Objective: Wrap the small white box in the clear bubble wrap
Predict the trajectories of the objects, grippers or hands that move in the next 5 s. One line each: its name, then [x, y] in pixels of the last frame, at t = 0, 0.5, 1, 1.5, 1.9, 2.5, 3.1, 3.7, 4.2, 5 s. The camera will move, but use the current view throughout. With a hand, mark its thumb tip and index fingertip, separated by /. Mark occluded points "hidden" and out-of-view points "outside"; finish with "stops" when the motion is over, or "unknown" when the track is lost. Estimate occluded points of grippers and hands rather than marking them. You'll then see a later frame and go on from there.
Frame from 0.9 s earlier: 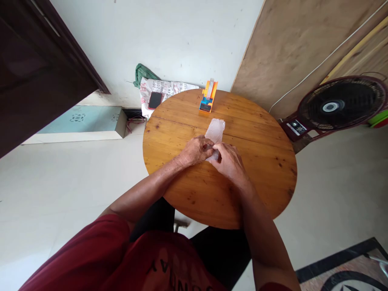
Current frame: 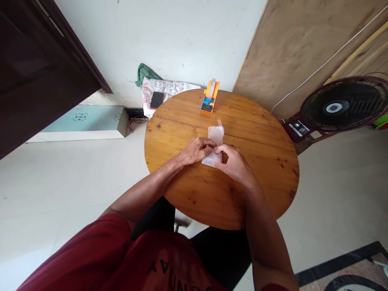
small white box: hidden [214, 156] [216, 154] [217, 152] [216, 151] [215, 153] [215, 152] [214, 150] [213, 149] [211, 147]
left hand: [211, 149]/[217, 149] [214, 147]/[216, 153] [215, 144]/[210, 154] [217, 155]/[218, 146] [217, 161]/[220, 149] [217, 161]/[221, 151] [217, 161]/[222, 149] [217, 159]/[218, 148] unknown
right hand: [216, 161]/[215, 155] [217, 158]/[216, 155] [214, 162]/[216, 156] [214, 160]/[213, 152] [223, 159]/[221, 146] [225, 142]/[225, 138] [218, 140]/[219, 139] [219, 142]/[219, 144] [219, 141]/[218, 143] [213, 151]/[211, 142]

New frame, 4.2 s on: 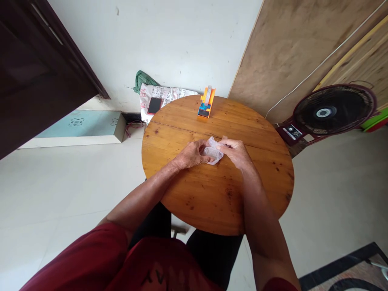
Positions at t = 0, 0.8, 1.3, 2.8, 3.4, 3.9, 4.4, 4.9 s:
right hand: [216, 146]/[215, 148] [210, 156]/[208, 147] [209, 159]/[208, 150] [217, 147]/[214, 147] [222, 144]/[220, 148] [216, 145]/[214, 148] [215, 148]/[208, 150] [217, 149]/[211, 144]

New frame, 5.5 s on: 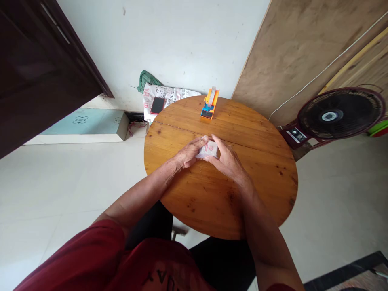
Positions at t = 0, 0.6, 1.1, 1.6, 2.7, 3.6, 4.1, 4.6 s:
clear bubble wrap: [209, 150] [208, 153] [208, 154] [209, 157] [211, 158] stops
small white box: [209, 149] [209, 152] [209, 153] [210, 155] [212, 156] stops
left hand: [212, 136]/[213, 142] [209, 147]/[210, 144] [207, 144]/[205, 139] [211, 148]/[209, 143] [212, 151]/[211, 146] [214, 150]/[212, 147] [212, 152]/[212, 153] [212, 152]/[213, 151]
right hand: [206, 157]/[209, 134] [210, 161]/[208, 147] [212, 162]/[214, 141] [213, 165]/[212, 152] [217, 164]/[212, 156] [219, 166]/[219, 160] [222, 167]/[224, 163] [223, 168]/[223, 163]

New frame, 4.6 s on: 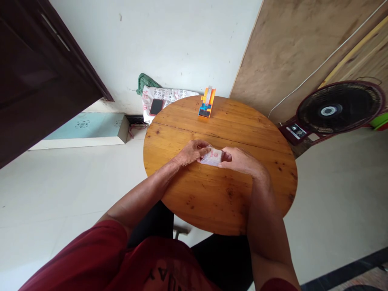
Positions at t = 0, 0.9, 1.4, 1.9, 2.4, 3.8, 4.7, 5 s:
left hand: [210, 150]/[211, 150] [209, 149]/[209, 148] [210, 150]/[210, 148] [210, 151]/[210, 148] [209, 150]/[210, 148] [209, 149]/[209, 146] [211, 150]/[210, 146] [216, 154]/[212, 147]
right hand: [222, 165]/[221, 161] [225, 163]/[221, 153] [224, 156]/[217, 155] [222, 156]/[213, 155] [222, 154]/[214, 151] [220, 155]/[218, 152] [222, 148]/[218, 153] [223, 147]/[219, 151]

